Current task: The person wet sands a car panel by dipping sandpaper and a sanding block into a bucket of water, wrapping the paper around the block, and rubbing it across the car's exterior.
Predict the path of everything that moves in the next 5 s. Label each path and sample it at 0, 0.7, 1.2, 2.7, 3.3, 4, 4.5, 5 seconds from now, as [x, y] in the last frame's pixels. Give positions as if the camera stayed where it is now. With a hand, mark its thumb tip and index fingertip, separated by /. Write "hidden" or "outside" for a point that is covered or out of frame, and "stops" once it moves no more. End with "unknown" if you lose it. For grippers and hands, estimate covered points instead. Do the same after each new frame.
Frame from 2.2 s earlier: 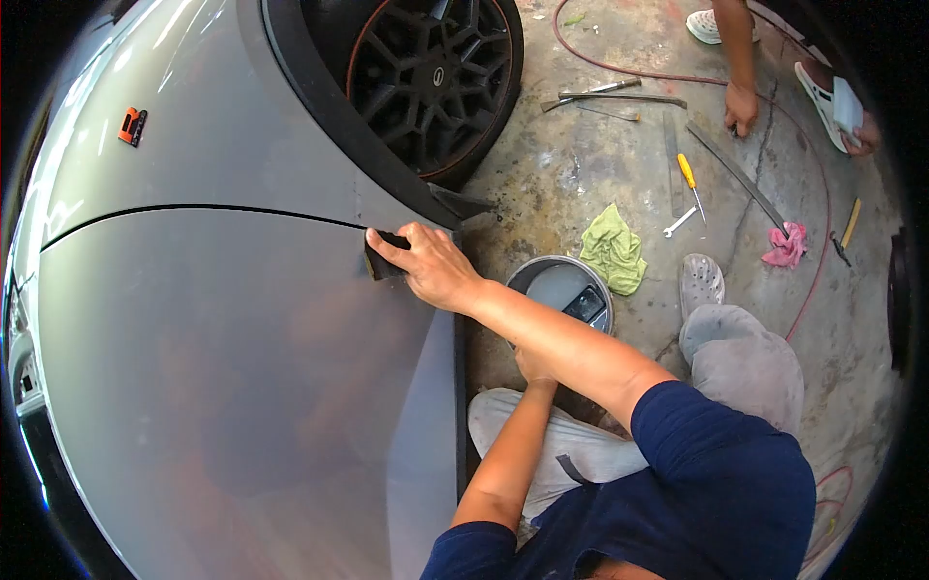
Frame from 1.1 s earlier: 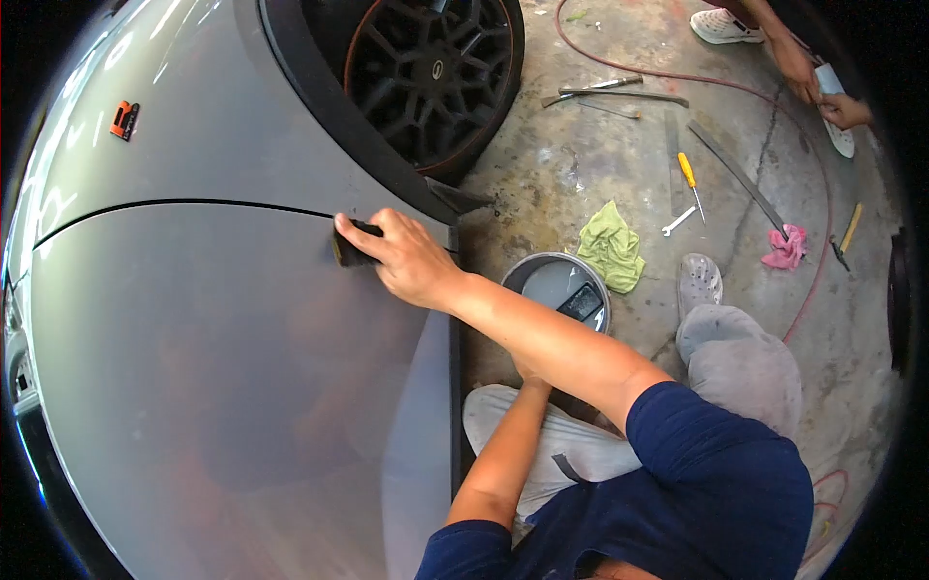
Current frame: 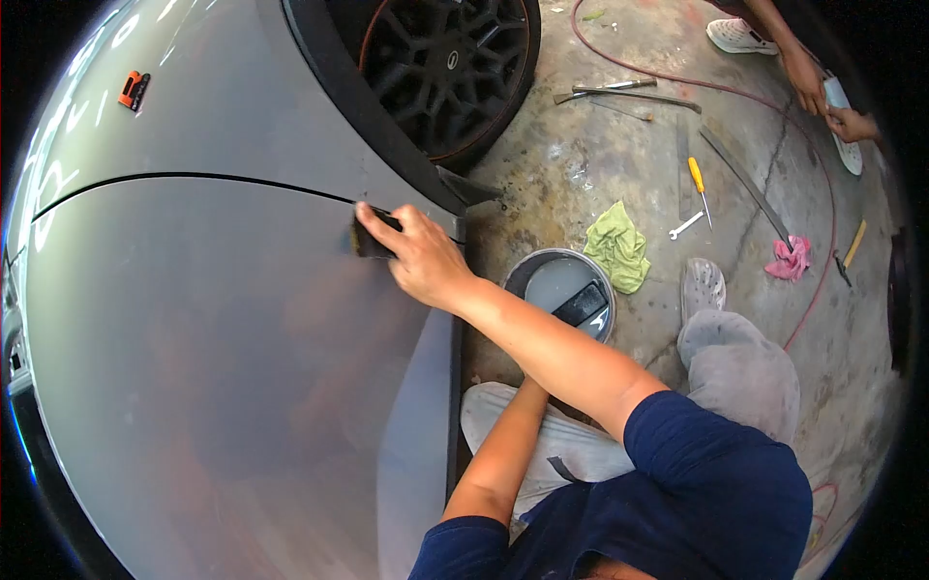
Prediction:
small sanding block wrapped in black sandpaper: [373, 233] [377, 232] [369, 256] [538, 198] [527, 201] stops
long flat black sanding block: [581, 306] [579, 306] [578, 306] [562, 318] hidden hidden hidden hidden
left hand: [557, 326]/[553, 320] [560, 325]/[554, 318] [554, 323]/[551, 317] [550, 314]/[537, 299] [774, 284]/[773, 221] [525, 247]/[530, 206] [688, 317]/[683, 302] [733, 270]/[716, 224]
right hand: [401, 250]/[360, 205] [401, 259]/[366, 206] [395, 287]/[370, 226] [547, 221]/[547, 190] [538, 226]/[537, 198] [539, 223]/[541, 195] stops

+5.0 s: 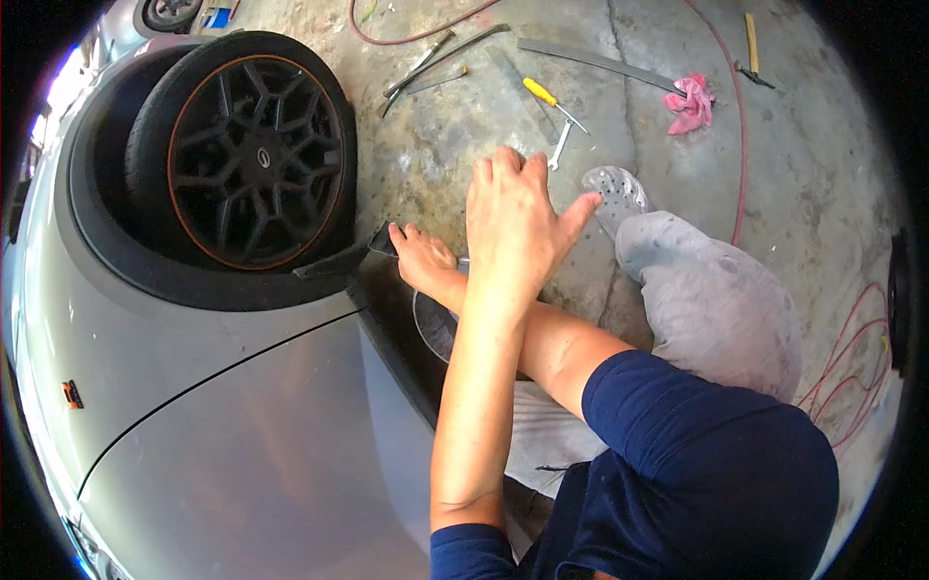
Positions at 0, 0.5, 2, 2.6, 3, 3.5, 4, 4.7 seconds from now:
small sanding block wrapped in black sandpaper: [385, 241] [386, 238] hidden hidden [456, 316] [450, 333] [468, 318] [346, 271]
long flat black sanding block: hidden hidden [467, 320] [455, 337] [452, 350] [452, 350] [452, 350] [466, 346]
left hand: [585, 200]/[536, 163] [587, 212]/[548, 180] [492, 325]/[492, 328] [480, 326]/[474, 326] [459, 324]/[444, 330] [444, 340]/[445, 339] [448, 340]/[431, 337] [468, 326]/[468, 328]
right hand: [410, 253]/[397, 227] [412, 252]/[400, 225] [462, 306]/[462, 298] [451, 315]/[445, 302] [441, 314]/[447, 312] [430, 342]/[437, 326] [453, 312]/[454, 304] [331, 271]/[335, 265]

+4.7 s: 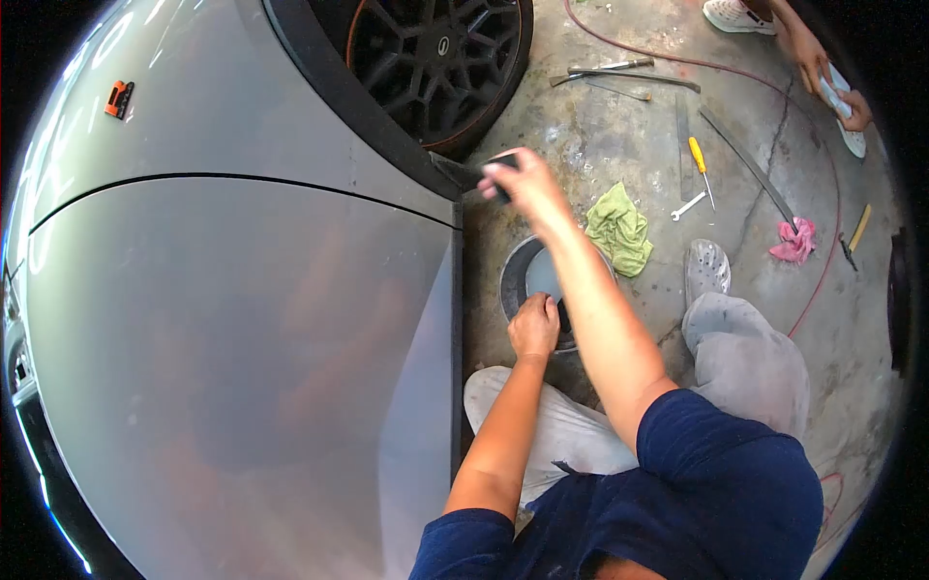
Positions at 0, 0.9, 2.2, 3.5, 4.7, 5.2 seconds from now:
small sanding block wrapped in black sandpaper: [501, 178] [381, 208] [371, 230] [347, 201] [409, 195] [358, 223]
long flat black sanding block: [562, 312] [574, 290] [573, 288] [576, 285] [583, 284] [572, 290]
right hand: [488, 169]/[491, 167] [361, 192]/[374, 200] [348, 209]/[363, 216] [324, 187]/[346, 200] [394, 189]/[394, 181] [369, 245]/[359, 205]

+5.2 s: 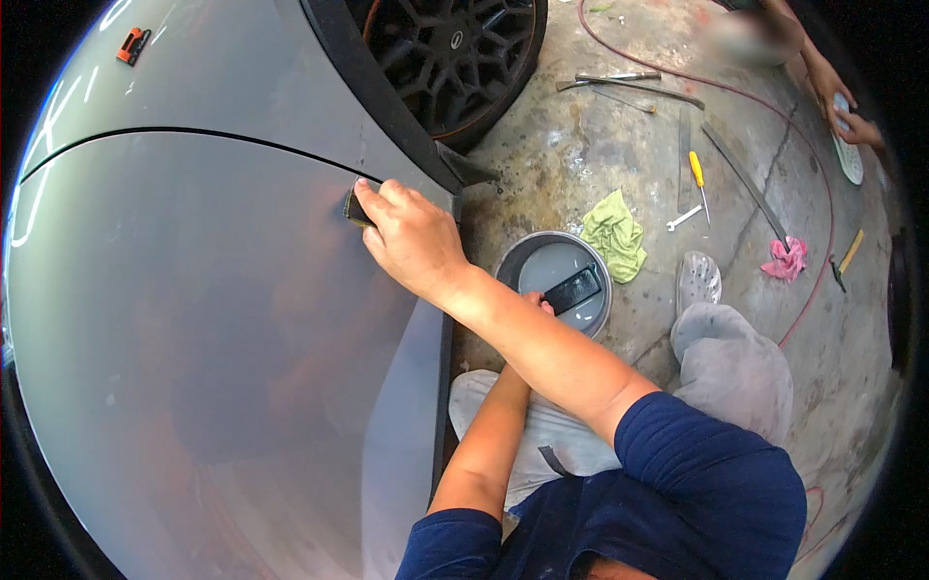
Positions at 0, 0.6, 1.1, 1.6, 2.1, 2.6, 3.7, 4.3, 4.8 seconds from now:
small sanding block wrapped in black sandpaper: [360, 204] [360, 219] [363, 200] [383, 206] [343, 191] [382, 206] [362, 222] [362, 234] [347, 202]
right hand: [370, 229]/[363, 186] [376, 243]/[363, 195] [382, 223]/[360, 172] [394, 231]/[386, 181] [361, 222]/[356, 166] [388, 232]/[375, 176] [371, 257]/[371, 202] [372, 258]/[372, 202] [360, 236]/[355, 177]

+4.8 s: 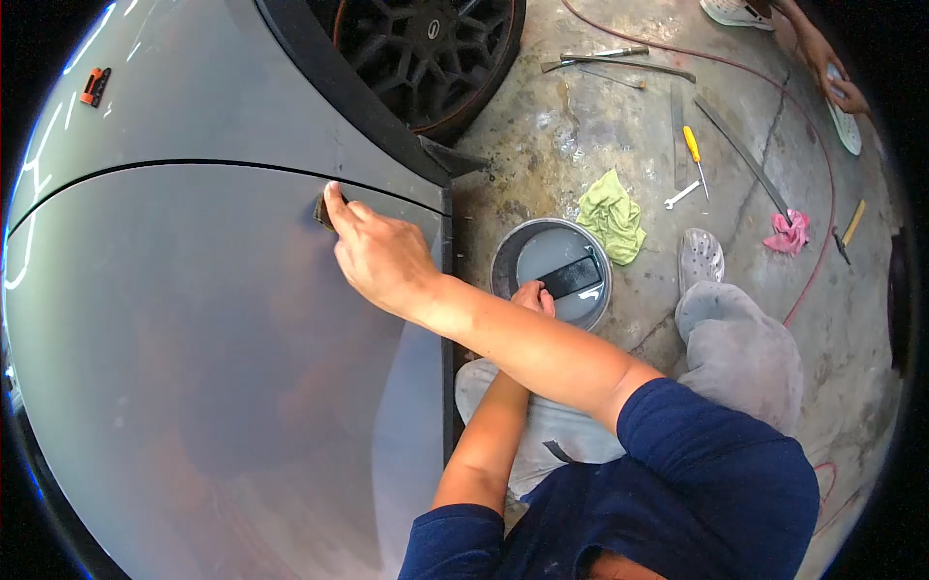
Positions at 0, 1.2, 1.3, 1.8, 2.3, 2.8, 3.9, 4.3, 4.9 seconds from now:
small sanding block wrapped in black sandpaper: [328, 210] [342, 208] [367, 216] [357, 210] [357, 232] [326, 215] [330, 201] [341, 207] [331, 202]
right hand: [344, 243]/[333, 184] [363, 239]/[345, 184] [381, 239]/[365, 188] [373, 240]/[359, 186] [370, 245]/[334, 213] [348, 228]/[300, 207] [355, 225]/[323, 174] [359, 231]/[343, 178] [351, 242]/[342, 181]

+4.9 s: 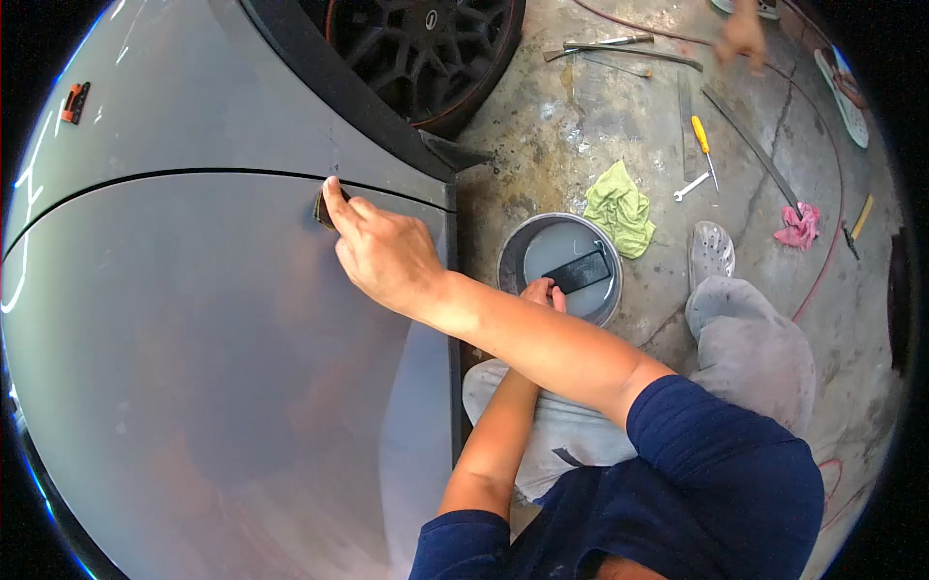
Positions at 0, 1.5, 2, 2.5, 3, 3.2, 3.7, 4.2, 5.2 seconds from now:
small sanding block wrapped in black sandpaper: [328, 207] [361, 214] [349, 219] [346, 241] [362, 229] [320, 218] [368, 227] [405, 203] [465, 214]
long flat black sanding block: [576, 273] [577, 274] [579, 272] [576, 273] [576, 273] [578, 272] [578, 271] [585, 270] [557, 267]
right hand: [350, 248]/[339, 185] [373, 248]/[369, 189] [362, 249]/[352, 188] [366, 267]/[352, 211] [380, 259]/[351, 208] [354, 235]/[303, 200] [390, 235]/[338, 216] [429, 223]/[402, 192] [470, 224]/[468, 217]

